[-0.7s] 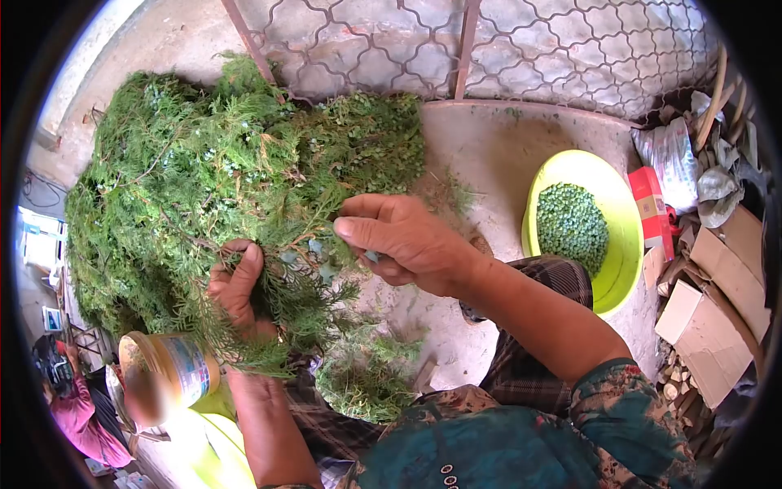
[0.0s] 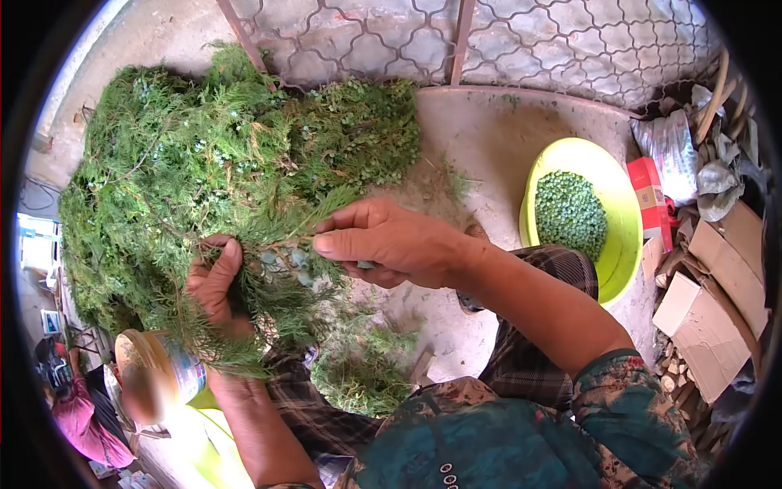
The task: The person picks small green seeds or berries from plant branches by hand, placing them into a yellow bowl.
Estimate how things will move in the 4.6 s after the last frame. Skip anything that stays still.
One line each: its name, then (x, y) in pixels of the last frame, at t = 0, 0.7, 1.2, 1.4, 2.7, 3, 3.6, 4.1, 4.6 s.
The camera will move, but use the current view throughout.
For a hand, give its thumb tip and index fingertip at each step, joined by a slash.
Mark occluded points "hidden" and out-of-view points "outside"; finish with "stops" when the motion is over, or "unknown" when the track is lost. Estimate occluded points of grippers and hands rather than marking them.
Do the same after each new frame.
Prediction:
green cypress branch: (266, 281) (262, 279) (246, 275) (256, 273) (258, 269) (258, 271) (250, 267) (259, 270) (224, 266)
handful of green seed cones: (365, 264) (366, 264) (366, 264) (352, 261) (341, 233) (321, 244) (350, 234) (335, 283) (344, 242)
left hand: (228, 245)/(223, 238) (222, 242)/(222, 239) (209, 233)/(205, 236) (222, 237)/(219, 235) (219, 237)/(230, 233) (218, 239)/(227, 235) (203, 245)/(208, 241) (207, 244)/(221, 244) (177, 253)/(182, 252)
right hand: (326, 248)/(324, 257) (307, 237)/(323, 252) (319, 251)/(323, 263) (313, 241)/(315, 260) (316, 189)/(313, 228) (298, 257)/(304, 231) (324, 213)/(320, 219) (289, 258)/(284, 270) (322, 221)/(321, 219)

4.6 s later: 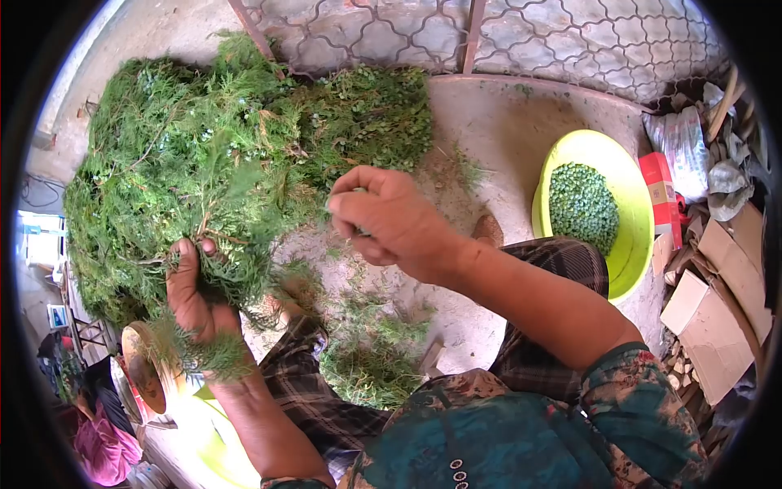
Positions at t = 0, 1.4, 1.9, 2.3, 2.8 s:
green cypress branch: (232, 257) (236, 264) (277, 238) (270, 242) (204, 250)
handful of green seed cones: (359, 232) (660, 150) hidden hidden hidden
left hand: (182, 244)/(188, 243) (193, 248)/(206, 230) (243, 229)/(264, 214) (251, 240)/(268, 218) (184, 259)/(187, 238)
right hand: (336, 209)/(335, 207) (669, 124)/(651, 115) (481, 251)/(468, 221) (314, 277)/(323, 248) (363, 276)/(345, 288)

